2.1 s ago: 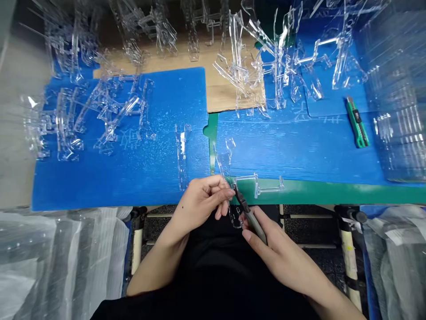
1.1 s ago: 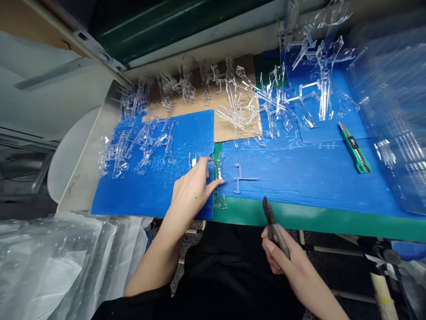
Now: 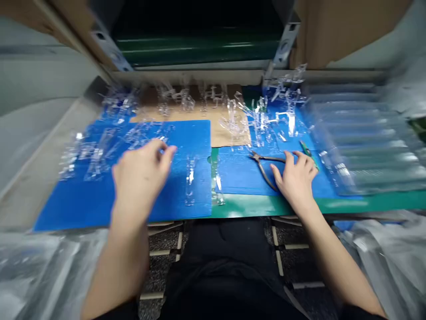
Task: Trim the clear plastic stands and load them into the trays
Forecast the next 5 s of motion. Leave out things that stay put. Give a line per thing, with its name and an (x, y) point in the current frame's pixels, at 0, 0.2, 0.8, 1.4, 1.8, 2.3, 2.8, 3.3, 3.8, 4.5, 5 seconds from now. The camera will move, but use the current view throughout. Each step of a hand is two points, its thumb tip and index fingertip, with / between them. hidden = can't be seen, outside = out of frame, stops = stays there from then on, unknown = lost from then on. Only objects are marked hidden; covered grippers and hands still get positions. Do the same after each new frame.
green utility knife: (308, 153) (309, 152) (265, 198) (232, 211) (242, 204) (245, 213) (247, 213) (252, 196) (261, 201) (242, 214) (243, 217)
clear plastic stand: (218, 182) (222, 182) (217, 175) (193, 180) (213, 208) (212, 206) (212, 205) (219, 210) (223, 210) (227, 214) (227, 216)
right hand: (275, 164)/(287, 152) (304, 152)/(310, 147) (250, 197)/(248, 194) (228, 212)/(225, 211) (241, 206)/(233, 202) (245, 215)/(238, 204) (248, 216)/(238, 206) (246, 197)/(241, 190) (237, 206)/(240, 200) (245, 219)/(232, 202) (246, 226)/(232, 208)

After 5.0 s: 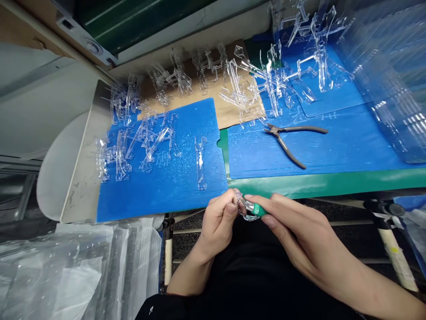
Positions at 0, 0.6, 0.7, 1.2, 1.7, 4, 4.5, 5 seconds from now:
green utility knife: (258, 211) (279, 196) (291, 200) (312, 204) (296, 201) hidden hidden outside
clear plastic stand: (243, 206) (237, 211) (224, 195) (226, 191) (236, 199) hidden hidden hidden
clear plastic stand: (201, 163) (201, 163) (201, 163) (201, 163) (201, 163) hidden hidden (230, 179)
left hand: (233, 202)/(242, 216) (221, 199)/(239, 214) (196, 191)/(215, 203) (172, 184)/(186, 173) (249, 204)/(253, 207) unknown
right hand: (265, 220)/(243, 201) (263, 197)/(257, 189) (260, 203)/(261, 189) (276, 201)/(276, 202) (271, 212)/(268, 195) unknown

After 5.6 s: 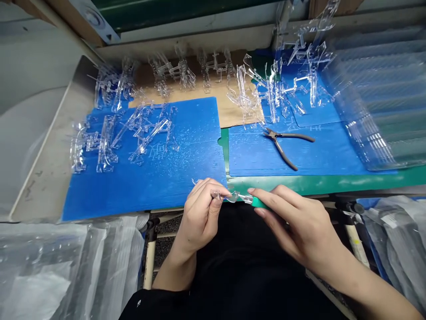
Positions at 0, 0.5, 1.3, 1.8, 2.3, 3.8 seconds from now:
green utility knife: (258, 203) (270, 186) (269, 208) (264, 215) (266, 218) (296, 205)
clear plastic stand: (220, 193) (239, 202) (254, 210) (251, 210) (254, 214) (282, 229)
left hand: (218, 196)/(229, 198) (234, 203)/(245, 211) (245, 211)/(252, 224) (243, 210)/(250, 227) (245, 213)/(251, 230) (252, 211)/(262, 219)
right hand: (260, 207)/(247, 192) (268, 188)/(259, 179) (277, 218)/(255, 199) (274, 225)/(251, 203) (276, 226)/(253, 204) (276, 233)/(265, 209)

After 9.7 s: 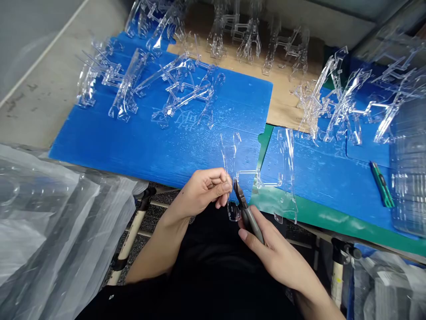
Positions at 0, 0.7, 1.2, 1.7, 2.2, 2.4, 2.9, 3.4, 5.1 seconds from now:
grey-handled cutting pliers: (247, 213) (254, 214) (271, 230) (288, 239) (274, 227) (269, 226) (265, 226) (273, 230) (341, 178)
clear plastic stand: (232, 176) (243, 183) (247, 157) (253, 157) stops
clear plastic stand: (288, 174) (294, 181) (291, 170) (316, 170) (269, 187) (263, 188) (260, 188) (266, 194) (272, 166)
clear plastic runner: (258, 178) (265, 180) (272, 175) (284, 183) (299, 193) (294, 194) (289, 195) (306, 206) hidden
left hand: (237, 184)/(225, 194) (247, 186)/(233, 197) (250, 151)/(238, 150) (304, 171)/(299, 169) (283, 187)/(263, 192) (279, 190)/(257, 194) (270, 191)/(252, 193) (281, 197)/(260, 198) unknown
right hand: (238, 228)/(237, 222) (246, 223)/(246, 231) (262, 237)/(261, 246) (278, 249)/(273, 252) (265, 241)/(263, 243) (258, 239)/(257, 240) (255, 241)/(253, 239) (265, 245)/(264, 247) (335, 187)/(344, 180)

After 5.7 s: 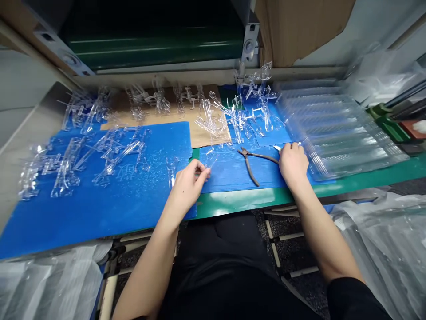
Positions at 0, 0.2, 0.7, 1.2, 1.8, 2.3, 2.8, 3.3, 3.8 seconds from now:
green utility knife: (288, 151) (290, 148) (234, 201) (213, 216) (216, 222) (227, 200) (218, 224) (218, 228) (220, 217)
clear plastic stand: (208, 164) (189, 186) (196, 206) (187, 216) (193, 221) (202, 223) (208, 226) stops
left hand: (210, 169)/(204, 174) (199, 187)/(194, 180) (191, 209)/(198, 205) (190, 216)/(193, 216) (198, 220)/(198, 221) (204, 224)/(205, 227) (199, 224)/(207, 236) stops
right hand: (286, 150)/(285, 150) (285, 152)/(283, 150) (234, 198)/(232, 202) (215, 221)/(204, 204) (219, 225)/(207, 211) (224, 204)/(215, 194) (225, 229)/(207, 210) (225, 233)/(203, 208) (226, 223)/(211, 200)

